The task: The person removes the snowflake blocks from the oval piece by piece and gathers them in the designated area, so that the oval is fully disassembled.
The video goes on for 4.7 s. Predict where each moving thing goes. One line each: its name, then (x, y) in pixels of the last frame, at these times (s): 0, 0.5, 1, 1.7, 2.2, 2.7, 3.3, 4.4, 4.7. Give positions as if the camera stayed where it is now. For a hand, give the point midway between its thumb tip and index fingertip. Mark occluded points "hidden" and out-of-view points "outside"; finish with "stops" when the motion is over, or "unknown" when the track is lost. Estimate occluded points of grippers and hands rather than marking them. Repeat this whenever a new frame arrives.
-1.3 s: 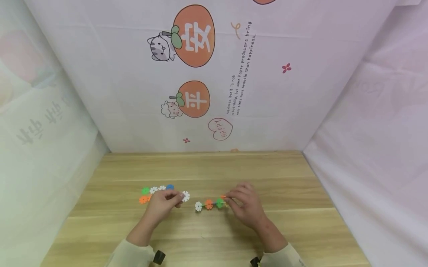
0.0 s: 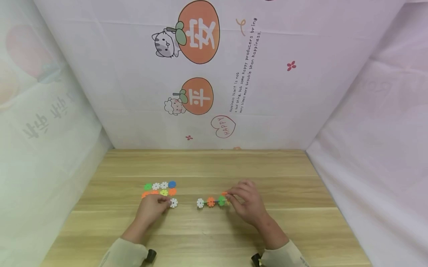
orange snowflake block: (225, 194) (223, 193) (224, 194) (223, 194) (223, 194) (221, 193) (218, 194) stops
left hand: (175, 202) (175, 199) (174, 199) (187, 195) (195, 191) (206, 192) (217, 196) stops
right hand: (230, 196) (228, 195) (229, 195) (227, 196) (227, 196) (226, 194) (224, 195) (221, 196) (219, 199)

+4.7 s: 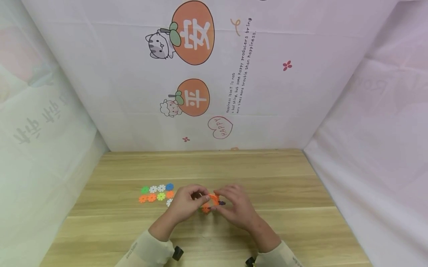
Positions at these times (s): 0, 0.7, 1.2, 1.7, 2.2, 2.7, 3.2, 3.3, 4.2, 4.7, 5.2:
orange snowflake block: (213, 195) (210, 196) (201, 187) (192, 188) (185, 191) (176, 196) (169, 199) (168, 200) (161, 206) stops
orange snowflake block: (215, 201) (215, 201) (219, 200) (224, 197) stops
left hand: (214, 197) (212, 197) (204, 190) (194, 189) (186, 192) (177, 197) (169, 201) (168, 201) (162, 205) stops
right hand: (217, 201) (217, 202) (221, 202) (225, 200) stops

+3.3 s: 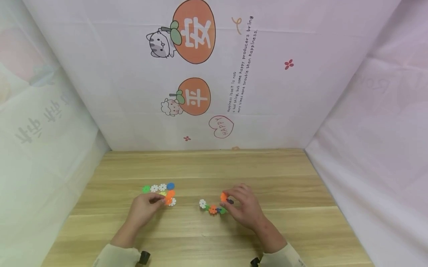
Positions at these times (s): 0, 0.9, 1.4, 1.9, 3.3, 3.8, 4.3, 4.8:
orange snowflake block: (169, 199) (162, 206) stops
orange snowflake block: (224, 197) (223, 196) (223, 196) (223, 197) (219, 199) (215, 199) (212, 202) (211, 203)
dark blue snowflake block: (230, 201) (229, 201) (229, 201) (229, 201) (225, 202) (222, 203) (221, 204) (219, 204)
left hand: (169, 200) (163, 204) (163, 204) (164, 201) (200, 200) (211, 201) (216, 204) (215, 204)
right hand: (226, 199) (225, 199) (224, 199) (225, 199) (219, 201) (216, 202) stops

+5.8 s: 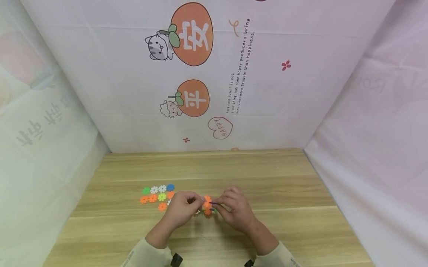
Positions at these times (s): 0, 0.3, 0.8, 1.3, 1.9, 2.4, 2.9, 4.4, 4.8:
orange snowflake block: (207, 202) (206, 202) (188, 194) (180, 190) (176, 195) (171, 198) (163, 203) (152, 206) (154, 207)
left hand: (209, 204) (208, 204) (192, 195) (183, 192) (178, 195) (172, 198) (165, 201) (153, 207) (153, 206)
right hand: (216, 205) (215, 205) (222, 203) stops

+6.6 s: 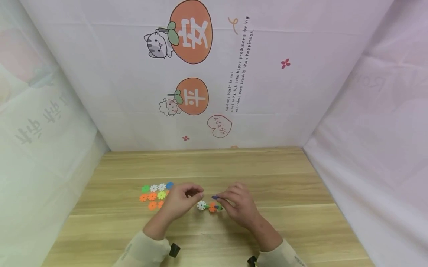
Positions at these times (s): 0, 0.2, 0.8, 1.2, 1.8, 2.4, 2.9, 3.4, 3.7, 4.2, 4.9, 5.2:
dark blue snowflake block: (216, 197) (214, 197) (213, 198) (213, 199) (208, 196) (194, 187) (186, 189) (177, 193) (169, 196) (157, 201) (143, 207) (142, 207)
left hand: (208, 194) (212, 197) (216, 200) (214, 199) (210, 197) (197, 188) (187, 191) (178, 194) (171, 197) (158, 200) (143, 206) (142, 207)

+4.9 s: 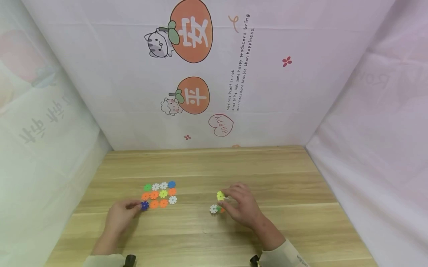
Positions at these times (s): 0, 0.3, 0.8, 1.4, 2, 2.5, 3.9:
left hand: (145, 205) (144, 205) (144, 205) (148, 199) (169, 199) (192, 196) (212, 202)
right hand: (223, 199) (223, 199) (223, 199) (223, 198) (221, 203) (218, 199) (213, 204)

